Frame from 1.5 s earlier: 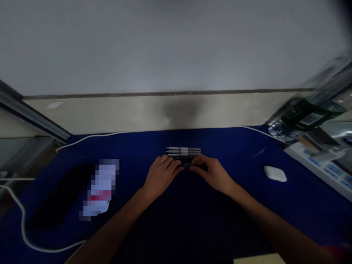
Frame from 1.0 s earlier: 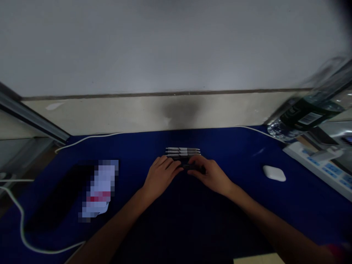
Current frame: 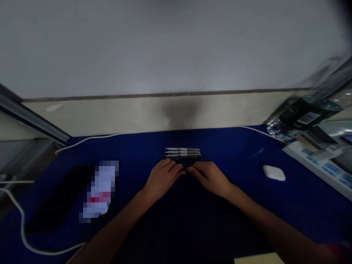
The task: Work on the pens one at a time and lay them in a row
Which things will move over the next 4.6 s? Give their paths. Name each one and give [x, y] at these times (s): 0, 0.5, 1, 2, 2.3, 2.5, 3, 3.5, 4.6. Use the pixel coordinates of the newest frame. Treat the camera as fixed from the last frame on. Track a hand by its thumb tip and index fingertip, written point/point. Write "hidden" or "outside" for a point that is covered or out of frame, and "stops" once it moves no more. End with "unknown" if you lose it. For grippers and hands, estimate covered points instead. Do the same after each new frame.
gray and black click pen: [185, 169] [185, 170] [185, 170] [186, 173] [198, 174] [202, 173] [209, 167] [208, 166] [214, 159]
left hand: [184, 169]/[180, 168] [184, 170]/[181, 168] [185, 170]/[181, 171] [181, 172]/[183, 166] [177, 168]/[180, 163] [179, 170]/[182, 168] [182, 171]/[183, 172] [184, 172]/[183, 174] [187, 174]/[179, 181]
right hand: [187, 170]/[190, 176] [186, 171]/[187, 173] [186, 170]/[198, 181] [184, 178]/[189, 187] [194, 158]/[193, 173] [202, 150]/[204, 172] [215, 146]/[219, 163] [217, 144]/[220, 162] [225, 140]/[227, 156]

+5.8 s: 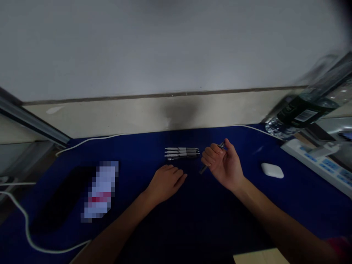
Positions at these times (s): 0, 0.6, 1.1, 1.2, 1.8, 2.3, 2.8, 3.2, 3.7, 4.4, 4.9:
right hand: [221, 138]/[223, 155] [221, 139]/[224, 156] [223, 138]/[224, 156] [221, 139]/[223, 155] [221, 139]/[223, 155] [222, 138]/[224, 156] [221, 138]/[224, 157] [222, 136]/[224, 155] [223, 137]/[225, 154] [225, 137]/[227, 154] [228, 136]/[231, 152]

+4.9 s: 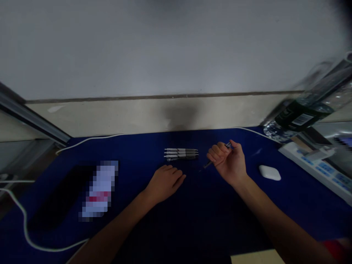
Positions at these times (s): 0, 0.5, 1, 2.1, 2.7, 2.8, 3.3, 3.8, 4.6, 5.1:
gray and black click pen: [216, 157] [217, 155] [215, 157] [217, 162] [207, 140] [208, 142] [207, 145] stops
black click pen: [181, 159] [181, 159] [181, 159] [181, 159] [181, 159] [181, 159] [181, 159] [181, 159] [182, 160] [184, 170]
left hand: [185, 174]/[178, 181] [185, 174]/[178, 180] [185, 174]/[178, 181] [185, 174]/[178, 181] [185, 174]/[178, 181] [185, 174]/[178, 181] [185, 174]/[178, 181] [185, 174]/[179, 181] [183, 170]/[182, 167] [182, 171]/[180, 171]
right hand: [227, 138]/[229, 154] [227, 136]/[228, 154] [226, 137]/[228, 154] [216, 135]/[215, 149] [207, 144]/[211, 147] [208, 145]/[211, 147] [208, 149]/[211, 152] [202, 150]/[200, 150] [189, 168]/[188, 169] [187, 171]/[184, 177]

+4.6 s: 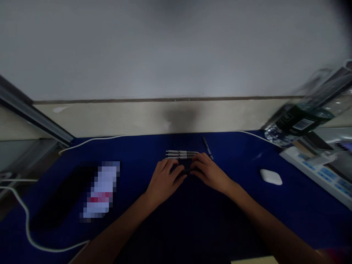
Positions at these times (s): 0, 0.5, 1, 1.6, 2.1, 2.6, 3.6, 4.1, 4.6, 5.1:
black click pen: [183, 162] [185, 172] [184, 172] [184, 170] [184, 171] [184, 170] [180, 166] [174, 161] [175, 162] [176, 163]
black pen grip section: hidden hidden hidden hidden hidden hidden [194, 166] [208, 152] [206, 157] [208, 156]
left hand: [185, 172]/[183, 169] [183, 173]/[181, 173] [181, 173]/[179, 176] [181, 172]/[179, 172] [181, 172]/[180, 172] [180, 171]/[181, 172] [181, 169]/[175, 172] [176, 162]/[172, 171] [176, 162]/[171, 172] [179, 165]/[170, 173]
right hand: [191, 171]/[189, 172] [188, 174]/[185, 179] [188, 173]/[182, 175] [187, 169]/[188, 175] [188, 170]/[188, 174] [188, 171]/[187, 173] [188, 168]/[190, 168] [203, 149]/[204, 153] [200, 157]/[200, 159] [194, 157]/[191, 176]

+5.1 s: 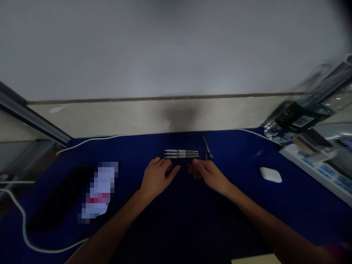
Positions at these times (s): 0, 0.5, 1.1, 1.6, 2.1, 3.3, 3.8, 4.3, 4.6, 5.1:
right hand: [192, 156]/[190, 175] [188, 164]/[188, 169] [189, 162]/[189, 168] [190, 161]/[190, 167] [189, 162]/[190, 167] [190, 161]/[191, 170] [190, 162]/[190, 168] [191, 160]/[192, 171] [190, 161]/[191, 170] [189, 165]/[187, 170]

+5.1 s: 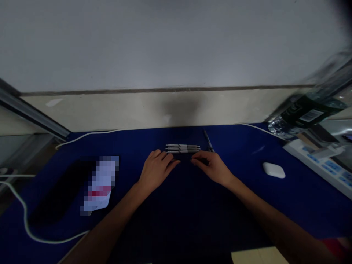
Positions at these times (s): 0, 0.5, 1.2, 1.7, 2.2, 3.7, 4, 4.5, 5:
black click pen: [176, 157] [177, 159] [177, 158] [175, 154] [175, 153] [183, 163] stops
black pen grip section: hidden hidden [210, 150] [202, 148] [200, 150] hidden hidden hidden hidden
left hand: [179, 160]/[172, 163] [181, 161]/[175, 165] [180, 160]/[174, 163] [175, 156]/[170, 159] [175, 155]/[170, 159] [182, 163]/[179, 162] [182, 164]/[180, 162] stops
right hand: [190, 160]/[189, 164] [198, 153]/[195, 156] [205, 150]/[207, 154] [199, 149]/[199, 148] [199, 150]/[198, 148] [187, 162]/[190, 166] [186, 166]/[189, 166] [187, 165]/[188, 166] [186, 166]/[190, 170]

